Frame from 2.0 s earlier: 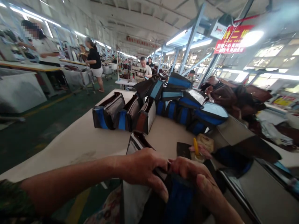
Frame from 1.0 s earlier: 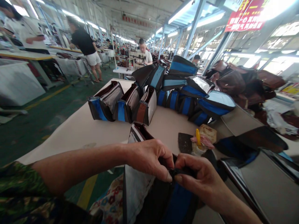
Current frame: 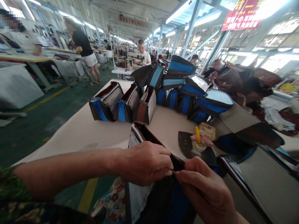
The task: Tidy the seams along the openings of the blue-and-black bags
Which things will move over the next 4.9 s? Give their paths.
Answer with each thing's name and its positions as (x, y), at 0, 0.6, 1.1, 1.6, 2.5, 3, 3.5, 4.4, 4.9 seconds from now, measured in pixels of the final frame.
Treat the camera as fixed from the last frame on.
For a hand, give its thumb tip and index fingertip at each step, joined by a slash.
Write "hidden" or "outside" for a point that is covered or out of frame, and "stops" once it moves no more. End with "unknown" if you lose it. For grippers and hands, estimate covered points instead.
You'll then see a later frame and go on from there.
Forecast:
blue-and-black bag with plain gray sides: (160, 184) (164, 197) (167, 203) (122, 193) (121, 203) (122, 205) (123, 199) (120, 198) (119, 210)
left hand: (170, 173)/(169, 174) (172, 187)/(169, 193) (166, 184)/(167, 194) (117, 172)/(125, 170) (133, 198)/(132, 184) (138, 201)/(138, 183) (139, 207)/(137, 181) (139, 180)/(117, 191) (135, 207)/(122, 207)
right hand: (183, 182)/(175, 180) (197, 185)/(191, 195) (186, 191)/(191, 198) (148, 184)/(152, 183) (141, 186)/(149, 188) (147, 195)/(148, 182) (146, 186)/(148, 182) (150, 180)/(138, 183) (149, 178)/(143, 189)

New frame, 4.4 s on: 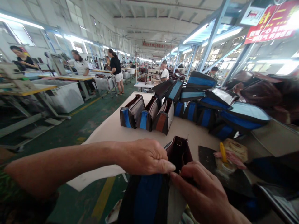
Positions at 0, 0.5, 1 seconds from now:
blue-and-black bag with plain gray sides: (158, 187) (159, 195) (158, 191)
left hand: (174, 175)/(156, 180) (172, 196)/(162, 193) (173, 168)/(168, 184)
right hand: (180, 180)/(171, 179) (181, 176)/(175, 185) (178, 175)/(182, 192)

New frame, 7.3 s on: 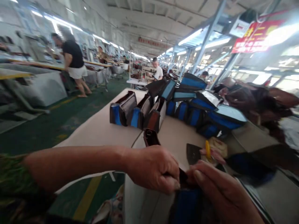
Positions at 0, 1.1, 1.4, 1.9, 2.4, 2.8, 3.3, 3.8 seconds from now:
blue-and-black bag with plain gray sides: (164, 190) (150, 190) (154, 190) (156, 190) (156, 193) (156, 193) (156, 197) (158, 198)
left hand: (176, 188)/(171, 193) (161, 176)/(160, 171) (169, 186)/(163, 182) (166, 184)/(165, 184) (166, 182)/(160, 183) (163, 177)/(158, 183) (176, 188)/(158, 188) (181, 190)/(159, 190)
right hand: (197, 178)/(188, 186) (161, 189)/(167, 177) (165, 203)/(172, 177) (176, 185)/(174, 180) (173, 179)/(174, 182) (175, 175)/(178, 179) (186, 198)/(170, 189) (178, 181)/(187, 194)

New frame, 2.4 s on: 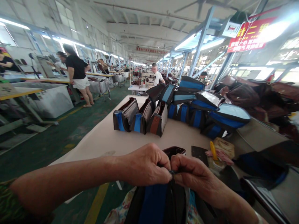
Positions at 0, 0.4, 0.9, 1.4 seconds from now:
left hand: (168, 180)/(162, 182) (165, 177)/(160, 182) (176, 185)/(160, 186) (181, 186)/(161, 188)
right hand: (174, 178)/(176, 180) (176, 174)/(180, 178) (187, 194)/(172, 187) (179, 179)/(188, 191)

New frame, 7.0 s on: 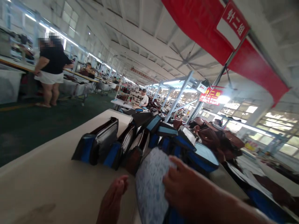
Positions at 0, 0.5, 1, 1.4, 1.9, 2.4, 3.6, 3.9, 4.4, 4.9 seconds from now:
blue-and-black bag with floral sides: (156, 187) outside outside outside outside outside outside outside outside outside
left hand: (125, 181)/(129, 179) outside outside/(156, 216) outside outside outside outside (174, 217)/outside outside outside

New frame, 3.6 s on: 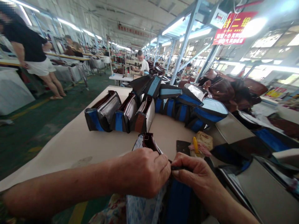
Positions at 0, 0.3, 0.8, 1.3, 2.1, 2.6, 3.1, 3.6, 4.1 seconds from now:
blue-and-black bag with floral sides: (158, 189) (158, 188) (157, 189) (158, 191) (157, 199) (158, 200) (133, 194) (132, 197) (136, 194)
left hand: (166, 174)/(165, 171) (163, 157)/(162, 161) (169, 168)/(166, 175) (169, 179)/(167, 178) (171, 188)/(164, 191) (168, 183)/(161, 187) (130, 162)/(129, 166) (148, 184)/(145, 176) (151, 184)/(147, 178)
right hand: (172, 173)/(171, 176) (171, 174)/(172, 178) (170, 174)/(173, 176) (170, 174)/(173, 178) (184, 187)/(174, 188) (177, 181)/(181, 188) (154, 177)/(154, 165) (150, 190)/(152, 170) (151, 172)/(154, 171)

